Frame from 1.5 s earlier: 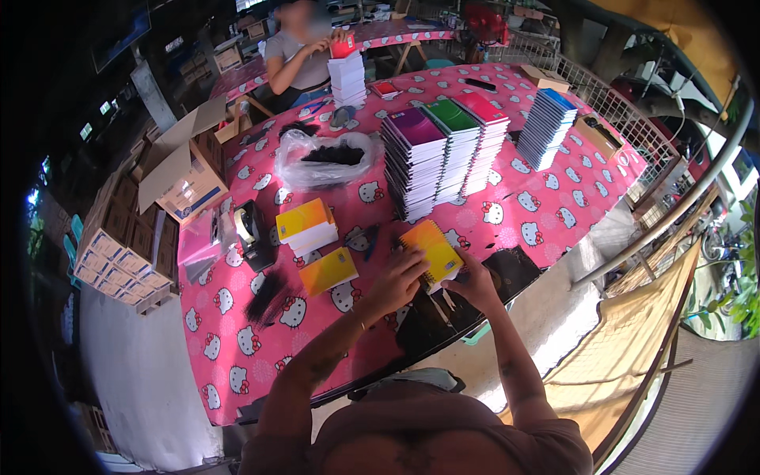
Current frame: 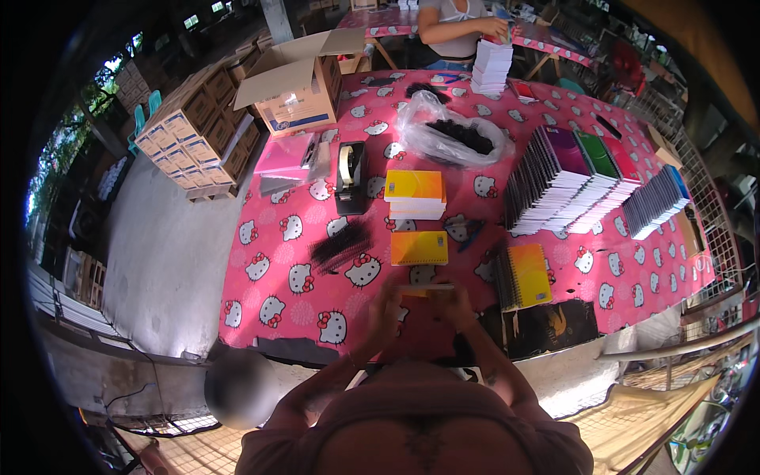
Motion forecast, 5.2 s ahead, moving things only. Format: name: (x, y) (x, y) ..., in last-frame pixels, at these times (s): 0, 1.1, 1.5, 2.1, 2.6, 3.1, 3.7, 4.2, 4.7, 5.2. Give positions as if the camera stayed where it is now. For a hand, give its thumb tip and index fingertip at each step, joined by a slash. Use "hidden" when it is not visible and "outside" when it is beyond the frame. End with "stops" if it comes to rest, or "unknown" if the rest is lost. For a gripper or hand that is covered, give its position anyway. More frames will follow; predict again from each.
yellow notebook: (425, 289) (418, 282) (420, 277) (431, 283) (437, 283) (437, 275) (435, 280) (422, 273) (436, 282) (450, 289)
black spiral coil: hidden (355, 266) (361, 269) (376, 268) (383, 254) (395, 243) (421, 257) (415, 257) (438, 267) (452, 277)
left hand: (390, 289)/(388, 269) (371, 266)/(369, 250) (378, 275)/(377, 264) (392, 277)/(395, 264) (416, 295)/(403, 254) (424, 296)/(407, 249) (427, 294)/(414, 244) (432, 297)/(436, 260) (454, 305)/(449, 256) (455, 289)/(462, 273)
right hand: (431, 293)/(434, 281) (428, 280)/(425, 270) (432, 279)/(425, 268) (446, 287)/(441, 275) (450, 283)/(444, 269) (449, 280)/(446, 262) (442, 279)/(437, 265) (434, 282)/(429, 263) (438, 280)/(435, 263) (482, 287)/(478, 279)

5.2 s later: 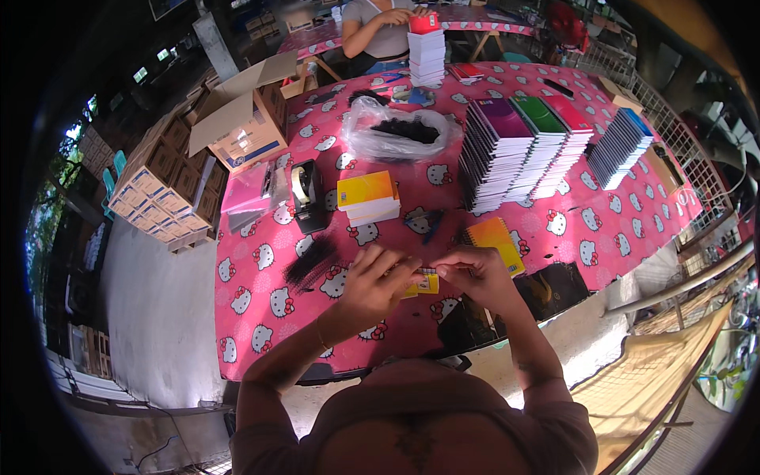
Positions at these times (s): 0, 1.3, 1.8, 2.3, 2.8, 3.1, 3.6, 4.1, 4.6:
yellow notebook: (410, 281) (493, 252) stops
black spiral coil: (410, 270) (475, 257) stops
black spiral coil: hidden hidden hidden (312, 266) (329, 280) (328, 278) (326, 278) (331, 283) (333, 279)
left hand: (415, 280)/(417, 263) (405, 274)/(407, 264) (384, 285)/(385, 274) (327, 269)/(324, 264) (350, 284)/(350, 275) (350, 281)/(351, 277) (350, 278)/(348, 280) (352, 285)/(350, 281) (357, 289)/(356, 274)
right hand: (442, 273)/(436, 266) (512, 243)/(513, 226) (409, 286)/(408, 258) (404, 285)/(402, 274) stops

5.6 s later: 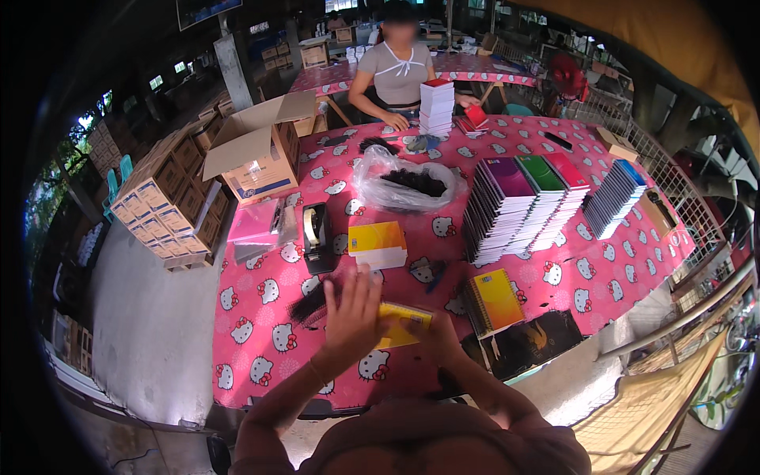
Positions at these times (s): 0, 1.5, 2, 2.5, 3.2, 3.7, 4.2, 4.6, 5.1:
yellow notebook: (398, 321) (408, 325) (427, 330) (495, 283) (497, 299) stops
yellow notebook: (395, 336) (395, 336) (395, 336) (395, 336) (397, 340) (395, 352) (403, 363) (407, 369) (411, 369)
white paper sheet: hidden hidden hidden hidden hidden hidden (429, 305) (442, 335) hidden
black spiral coil: (374, 302) (408, 313) (428, 323) (483, 288) (481, 304) stops
left hand: (389, 322)/(367, 280) (417, 322)/(419, 307) (434, 335)/(440, 323) (482, 311)/(494, 306) (398, 354)/(398, 340) (386, 339)/(386, 316) (390, 368)/(378, 357) (407, 376)/(399, 352) (402, 373)/(405, 356)
right hand: (404, 325)/(401, 319) (408, 328)/(407, 312) (457, 337)/(453, 329) (506, 327)/(527, 299) (467, 348)/(467, 337) (414, 326)/(415, 313) (448, 312)/(453, 305) (461, 341)/(466, 334) (428, 368)/(427, 355)

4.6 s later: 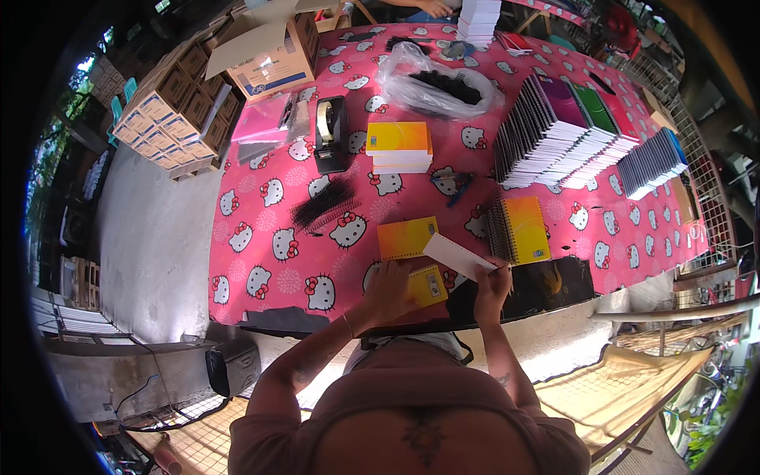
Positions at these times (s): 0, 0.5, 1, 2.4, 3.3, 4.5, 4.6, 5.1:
yellow notebook: (417, 291) (422, 292) (414, 289) (413, 232) (422, 231) stops
black spiral coil: hidden hidden hidden (348, 228) (366, 209) (420, 212) (424, 221) (427, 217)
left hand: (414, 297)/(409, 268) (410, 294)/(416, 275) (396, 288)/(399, 272) (369, 233)/(369, 222) (403, 248)/(391, 213) (418, 281)/(418, 237) (426, 255)/(416, 206) (441, 261)/(439, 207)
right hand: (477, 268)/(484, 260) (437, 291)/(439, 276) (419, 292)/(424, 277) (420, 236)/(418, 227) (431, 235)/(429, 220) (426, 239)/(423, 225) (427, 235)/(425, 217) (429, 234)/(434, 206)

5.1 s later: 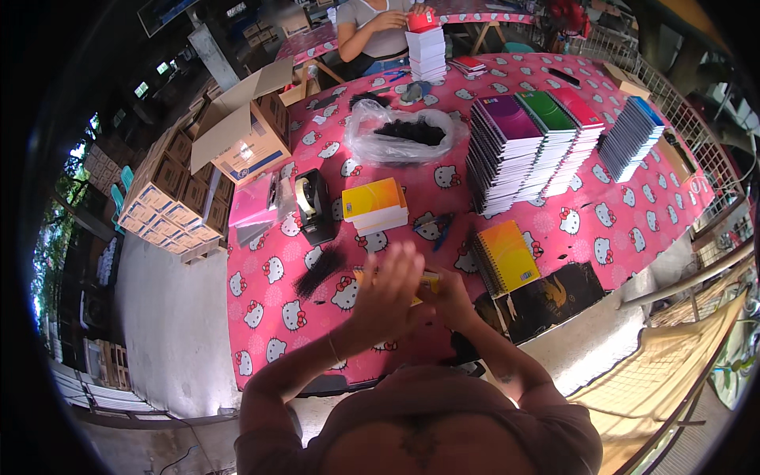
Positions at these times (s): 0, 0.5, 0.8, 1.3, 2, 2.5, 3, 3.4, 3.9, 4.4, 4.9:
yellow notebook: (406, 285) (418, 285) (437, 297) (468, 306) (511, 253) stops
black spiral coil: (401, 272) (421, 279) (440, 288) (474, 299) (493, 265) stops
black spiral coil: hidden hidden hidden hidden hidden hidden hidden (314, 275) (344, 299) (344, 294) (346, 288)
left hand: (427, 307)/(412, 259) (435, 287)/(431, 268) (449, 297)/(447, 283) (481, 312)/(485, 297) (511, 230)/(516, 210) (400, 313)/(404, 302) (387, 295)/(386, 285) (327, 278)/(324, 268) (359, 303)/(357, 294) (360, 299)/(357, 289) (368, 290)/(367, 279)
right hand: (412, 285)/(411, 258) (425, 292)/(438, 241) (448, 304)/(450, 263) (497, 308)/(500, 302) (525, 251)/(527, 224) (466, 292)/(466, 265) (420, 300)/(414, 279) (414, 297)/(413, 284) (414, 294)/(410, 285) (413, 294)/(409, 284) (416, 291)/(409, 279)

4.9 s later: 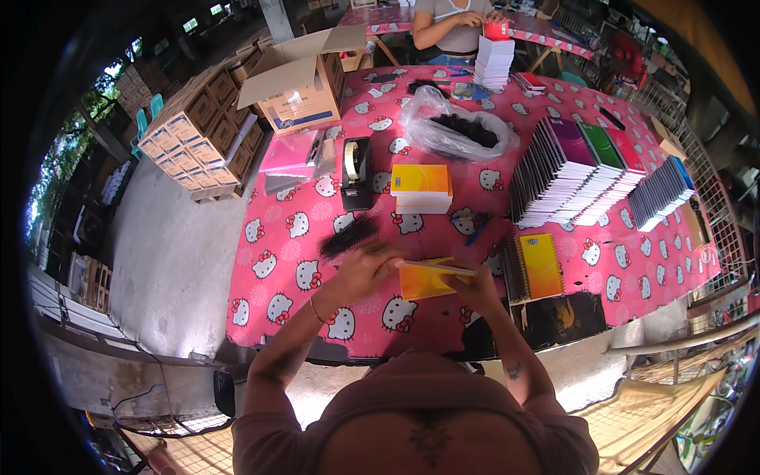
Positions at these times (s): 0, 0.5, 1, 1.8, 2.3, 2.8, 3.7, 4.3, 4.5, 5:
yellow notebook: (437, 275) (444, 274) (457, 278) (461, 262) (489, 279) (527, 301) (543, 264) stops
yellow notebook: (425, 291) (425, 291) (425, 291) (425, 291) (425, 291) (425, 291) (425, 291) (433, 278) (438, 279) (430, 271)
black spiral coil: (380, 258) (402, 244) (435, 252) (454, 246) (480, 267) (520, 291) (523, 265) stops
left hand: (402, 266)/(403, 255) (430, 271)/(412, 223) (442, 290)/(437, 239) (469, 291)/(470, 239) (484, 280)/(490, 260) (514, 302)/(524, 291) (516, 284)/(529, 282) (425, 302)/(431, 291) (420, 286)/(423, 276) (363, 242)/(361, 232)
right hand: (445, 278)/(440, 265) (449, 271)/(449, 258) (453, 275)/(452, 261) (454, 267)/(460, 240) (476, 280)/(493, 242) (535, 306)/(534, 297) (538, 298)/(559, 275) (464, 294)/(469, 272) (443, 287)/(448, 271) (436, 278)/(434, 267)

